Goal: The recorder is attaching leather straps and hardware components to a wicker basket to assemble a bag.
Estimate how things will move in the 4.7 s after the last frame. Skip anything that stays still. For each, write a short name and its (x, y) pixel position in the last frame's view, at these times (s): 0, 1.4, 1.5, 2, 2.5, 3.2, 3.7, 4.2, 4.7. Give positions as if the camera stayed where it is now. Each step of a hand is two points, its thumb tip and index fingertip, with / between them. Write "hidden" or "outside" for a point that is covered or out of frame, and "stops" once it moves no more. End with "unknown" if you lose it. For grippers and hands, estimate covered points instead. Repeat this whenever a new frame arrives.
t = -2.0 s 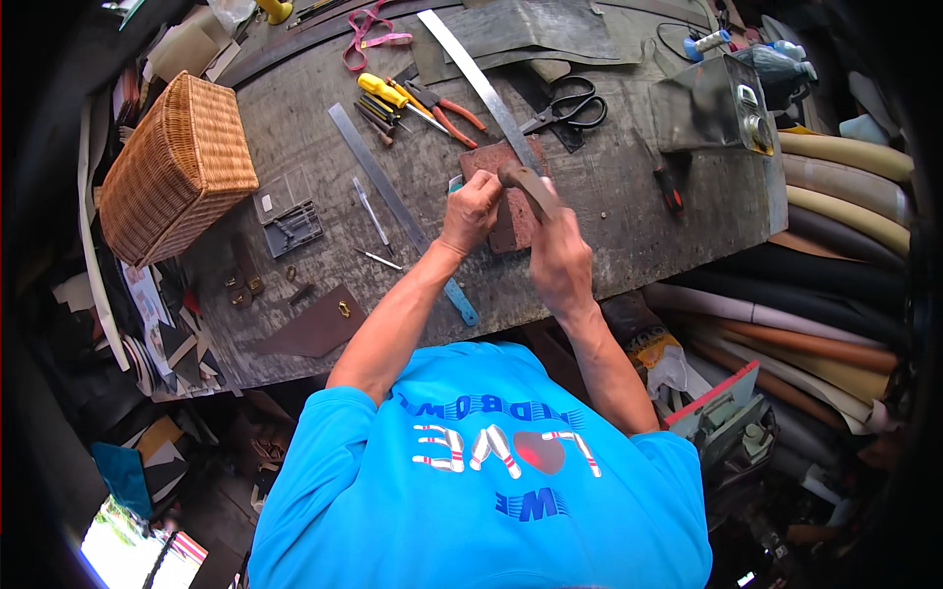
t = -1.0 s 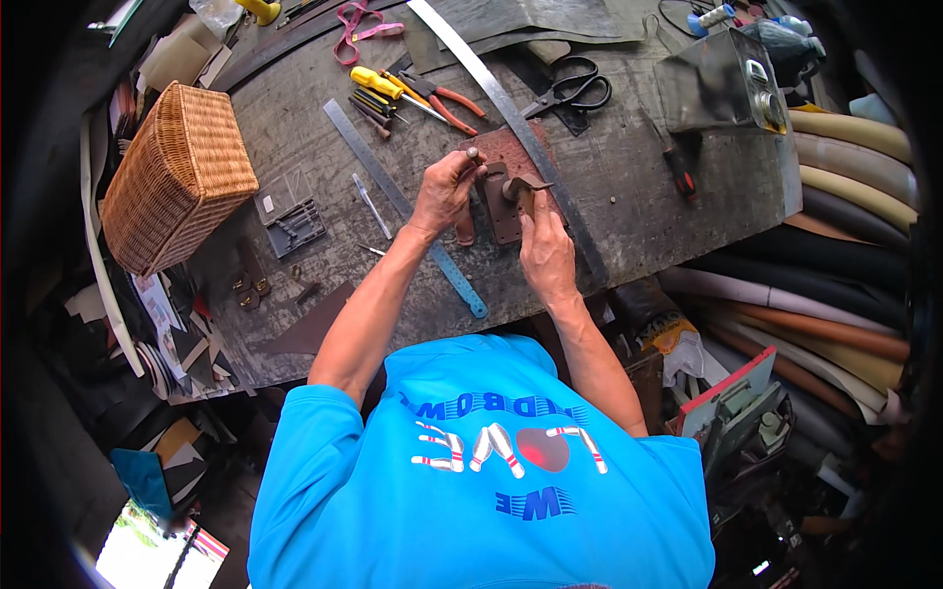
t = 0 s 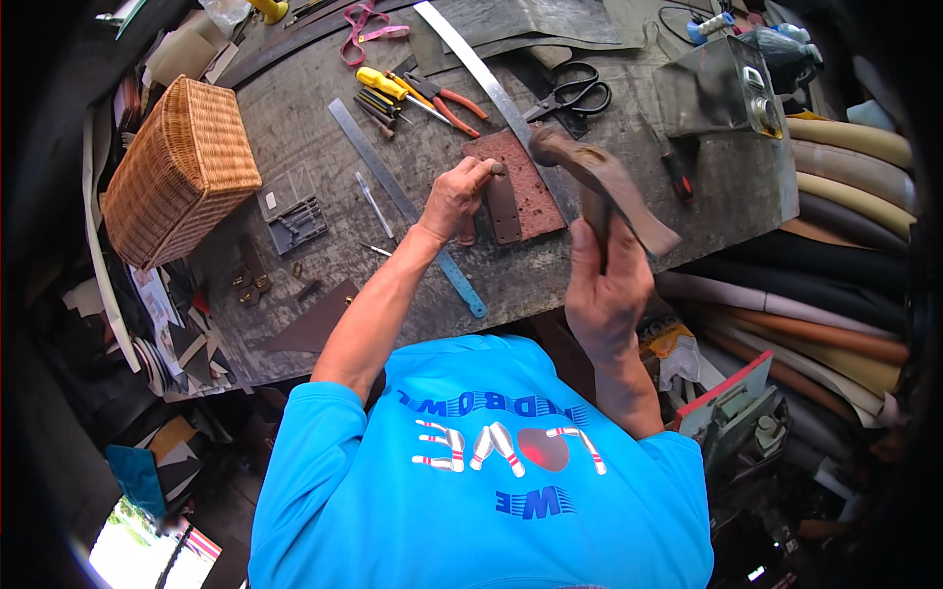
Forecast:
hammer with wooden handle: (597, 188) (522, 210) (522, 210) (523, 209) (522, 208) (606, 196) (529, 204) (530, 208) (602, 187)
steel hole punch: (495, 169) (476, 157) (482, 156) (491, 158) (489, 158) (503, 169) (497, 166) (380, 138) (422, 153)
left hand: (489, 179)/(500, 166) (489, 167)/(488, 161) (494, 168)/(492, 161) (504, 168)/(501, 162) (503, 167)/(501, 162) (505, 179)/(507, 169) (504, 172)/(506, 167) (393, 145)/(384, 152) (433, 154)/(431, 153)
right hand: (578, 227)/(605, 178) (526, 231)/(537, 197) (526, 231)/(537, 196) (525, 232)/(536, 196) (525, 233)/(536, 197) (579, 226)/(609, 177) (533, 228)/(546, 190) (532, 230)/(539, 203) (599, 202)/(614, 172)

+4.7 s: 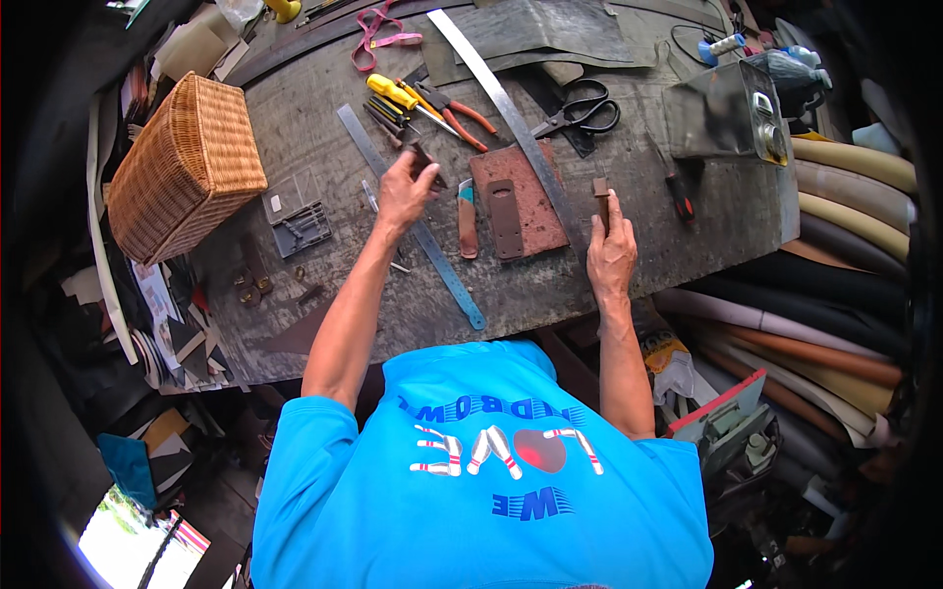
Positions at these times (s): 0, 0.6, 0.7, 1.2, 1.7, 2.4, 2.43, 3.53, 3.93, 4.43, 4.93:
hammer with wooden handle: (603, 203) (599, 221) (599, 222) (598, 207) (547, 190) (624, 205) (624, 204) (598, 268) (597, 266) (564, 261) (608, 221)
steel hole punch: (424, 163) (495, 167) (496, 168) (501, 173) (505, 178) (408, 150) (408, 149) hidden hidden hidden hidden
thin metal punch with flat head: hidden hidden hidden hidden hidden hidden hidden (487, 213) (499, 219) (503, 201) (443, 171)
left hand: (436, 165)/(434, 164) (497, 184)/(498, 172) (494, 183)/(497, 172) (495, 186)/(506, 171) (497, 192)/(508, 179) (419, 149)/(417, 153) (426, 153)/(424, 154) (489, 220)/(494, 203) (491, 230)/(503, 210) (497, 210)/(503, 190) (444, 165)/(449, 171)
right hand: (599, 218)/(615, 189) (593, 236)/(609, 212) (594, 237)/(611, 212) (587, 235)/(604, 191) (542, 215)/(561, 170) (618, 221)/(633, 192) (617, 220)/(631, 193) (590, 284)/(594, 272) (589, 281)/(591, 269) (558, 280)/(570, 243) (603, 242)/(619, 211)

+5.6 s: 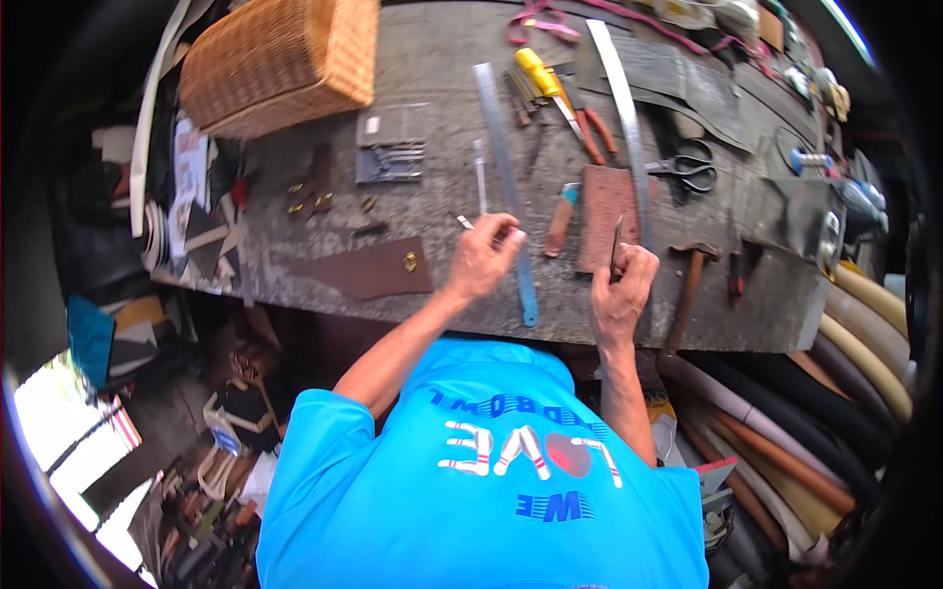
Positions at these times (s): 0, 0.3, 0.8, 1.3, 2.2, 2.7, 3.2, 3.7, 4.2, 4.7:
short brown leather strap with slot: (616, 250) (488, 328) (427, 263) (426, 259) (427, 260) (427, 262) (427, 261) (438, 256) (443, 251) (429, 257)
left hand: (519, 234)/(516, 220) (483, 320)/(489, 313) (415, 279)/(403, 250) (415, 275)/(408, 249) (417, 276)/(409, 251) (418, 278)/(408, 253) (419, 278)/(408, 253) (418, 277)/(410, 252) (414, 260)/(411, 250) (417, 250)/(411, 249)
right hand: (600, 262)/(608, 259) (493, 345)/(502, 327) (438, 282)/(433, 258) (439, 275)/(436, 257) (442, 276)/(433, 256) (441, 276)/(431, 257) (441, 277)/(430, 259) (440, 296)/(428, 272) (438, 288)/(426, 267) (427, 253)/(429, 248)

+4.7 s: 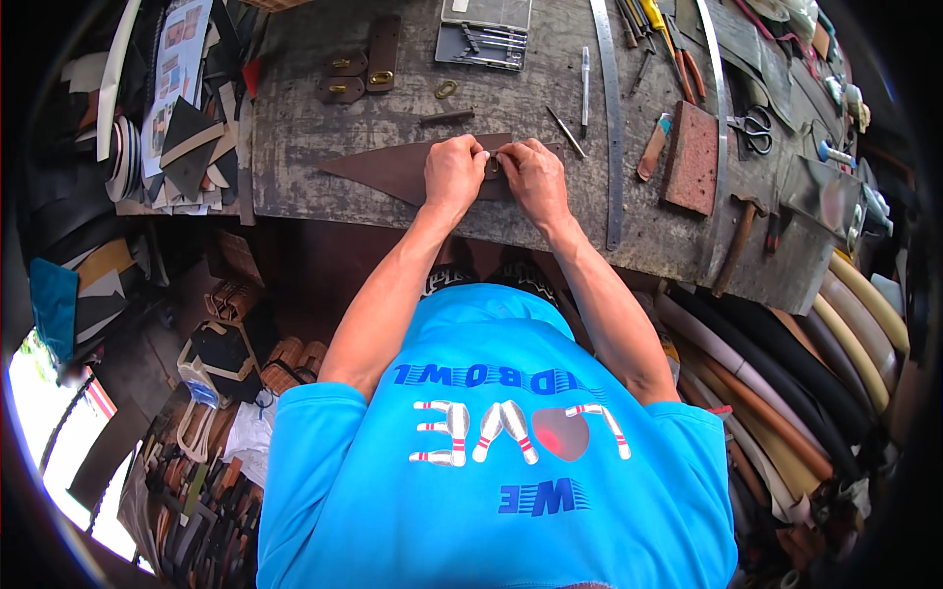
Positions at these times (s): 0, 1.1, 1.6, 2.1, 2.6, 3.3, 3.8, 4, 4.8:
short brown leather strap with slot: (502, 162) (503, 152) (501, 158) (502, 163) (507, 160) (692, 169) (697, 167) (704, 177) (704, 177)
dark flat steel chisel: (446, 118) (446, 118) (446, 118) (446, 118) (446, 118) (451, 80) (647, 117) (678, 124) (570, 56)
left hand: (487, 152)/(478, 151) (489, 151)/(479, 153) (485, 149)/(477, 153) (485, 142)/(476, 146) (475, 142)/(474, 143) (444, 91)/(439, 84) (625, 106)/(622, 107) (657, 116)/(653, 115) (553, 70)/(534, 67)
right hand: (504, 157)/(506, 152) (504, 151)/(512, 151) (502, 150)/(509, 148) (520, 173)/(520, 155) (527, 180)/(525, 160) (680, 162)/(686, 158) (675, 165)/(685, 162) (696, 184)/(703, 180) (721, 245)/(731, 244)

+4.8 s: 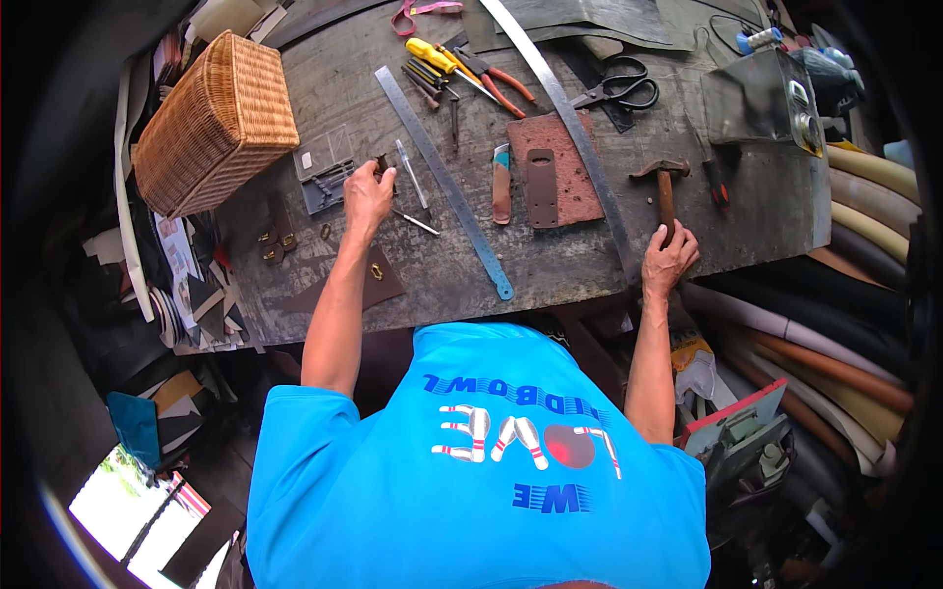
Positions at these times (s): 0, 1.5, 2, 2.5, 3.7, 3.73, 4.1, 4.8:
hammer with wooden handle: (666, 199) (694, 251) (697, 250) (621, 188) (606, 182) (604, 182) (643, 227) (571, 191)
steel hole punch: hidden (539, 138) (543, 141) (540, 143) (547, 146) (547, 145) (554, 149) (523, 121)
left hand: (398, 168)/(388, 172) (550, 155)/(545, 147) (548, 152)/(547, 148) (551, 155)/(547, 146) (556, 157)/(553, 144) (556, 158)/(554, 143) (556, 162)/(557, 149) (537, 136)/(538, 132)
right hand: (664, 228)/(677, 221) (681, 275)/(678, 266) (668, 287)/(670, 266) (615, 238)/(643, 188) (604, 232)/(628, 180) (603, 231)/(628, 178) (615, 250)/(639, 207) (568, 237)/(588, 196)

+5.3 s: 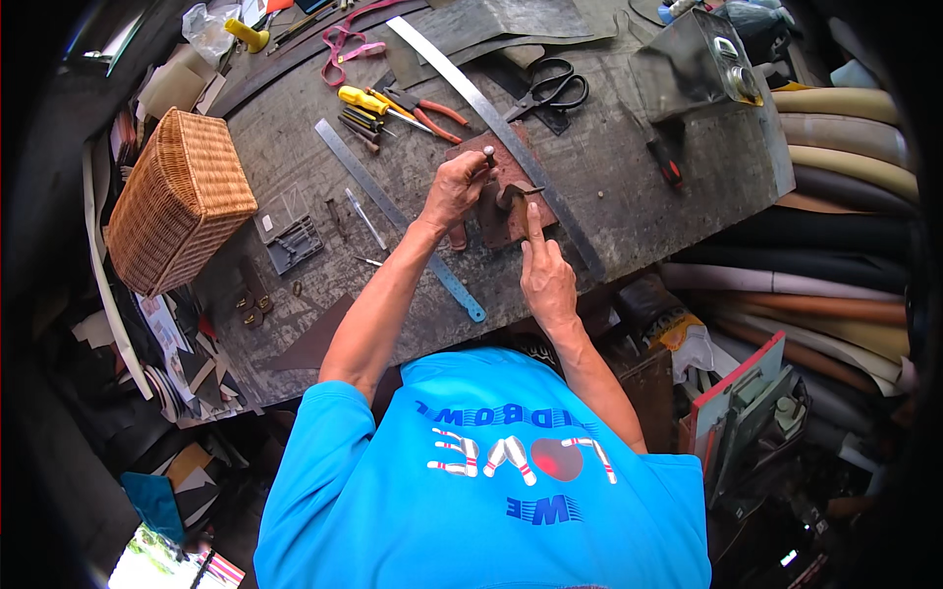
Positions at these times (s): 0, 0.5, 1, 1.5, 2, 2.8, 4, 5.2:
hammer with wooden handle: (520, 205) (533, 204) (550, 203) (573, 202) (515, 206) (511, 208) stops
steel hole punch: (488, 158) (493, 156) (488, 155) (495, 170) (493, 172) (463, 159) (475, 168) (386, 158)
left hand: (494, 171)/(489, 164) (496, 170)/(492, 162) (496, 170)/(489, 161) (492, 182)/(498, 167) (493, 180)/(495, 170) (474, 171)/(471, 168) (476, 179)/(477, 167) (395, 152)/(401, 156)

